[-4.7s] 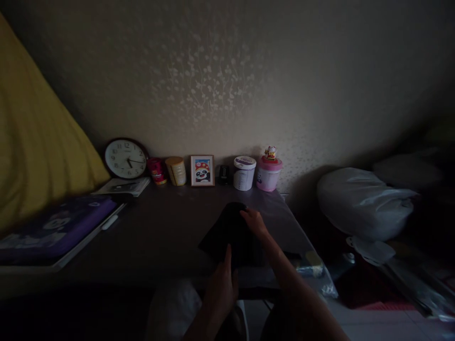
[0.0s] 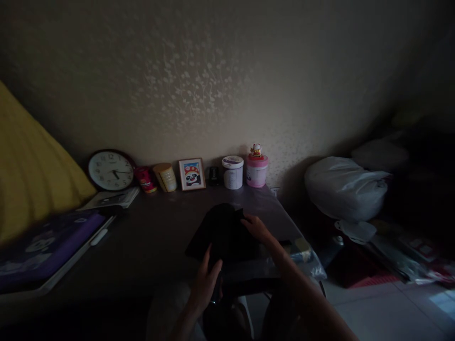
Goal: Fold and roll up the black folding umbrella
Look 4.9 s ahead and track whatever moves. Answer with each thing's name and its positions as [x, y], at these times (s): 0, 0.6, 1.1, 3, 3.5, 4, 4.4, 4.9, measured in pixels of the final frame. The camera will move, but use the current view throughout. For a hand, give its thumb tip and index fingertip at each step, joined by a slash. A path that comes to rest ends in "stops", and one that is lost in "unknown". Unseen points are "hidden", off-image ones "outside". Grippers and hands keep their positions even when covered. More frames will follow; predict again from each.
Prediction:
black folding umbrella: [222, 237] [221, 237] [223, 236] [230, 238] [233, 240] [233, 240] [230, 241] [230, 243]

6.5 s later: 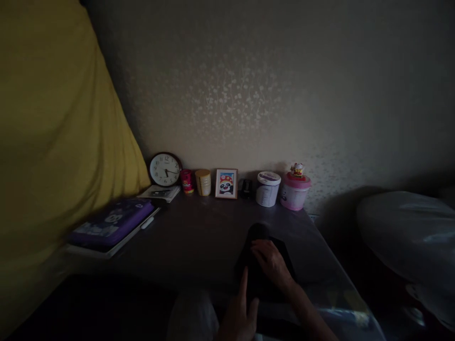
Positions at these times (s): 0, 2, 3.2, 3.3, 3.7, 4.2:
right hand: [256, 250]/[250, 249] [276, 244]/[273, 245] [253, 239]/[254, 233] [253, 239]/[254, 233] [253, 239]/[253, 234] [247, 250]/[242, 244]

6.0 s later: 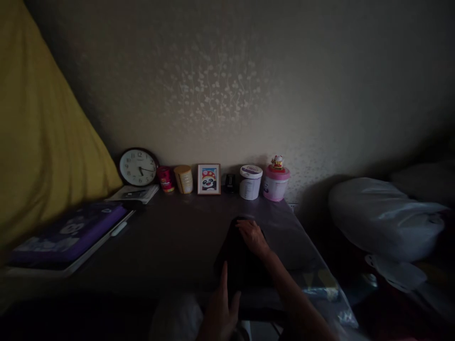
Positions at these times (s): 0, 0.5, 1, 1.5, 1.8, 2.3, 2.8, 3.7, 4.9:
right hand: [241, 229]/[236, 227] [258, 228]/[253, 225] [263, 237]/[261, 239] [255, 235]/[254, 238] [249, 230]/[248, 230] [239, 231]/[240, 227] [230, 242]/[228, 235] [255, 227]/[249, 221] [249, 237]/[249, 231]

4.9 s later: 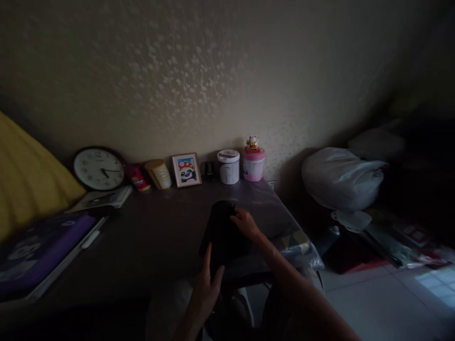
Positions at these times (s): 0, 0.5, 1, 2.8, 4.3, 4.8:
left hand: [219, 263]/[209, 245] [217, 264]/[208, 244] [219, 264]/[208, 245] [219, 263]/[211, 244] [233, 278]/[228, 245] [234, 269]/[246, 283]
right hand: [232, 217]/[232, 212] [223, 215]/[225, 208] [218, 217]/[218, 211] [240, 220]/[236, 214] [226, 218]/[235, 215] [234, 219]/[236, 217]

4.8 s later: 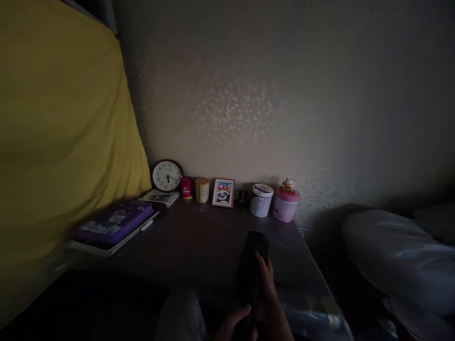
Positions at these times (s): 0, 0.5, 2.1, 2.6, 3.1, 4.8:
left hand: [250, 304]/[259, 326] [257, 312]/[257, 325] unknown

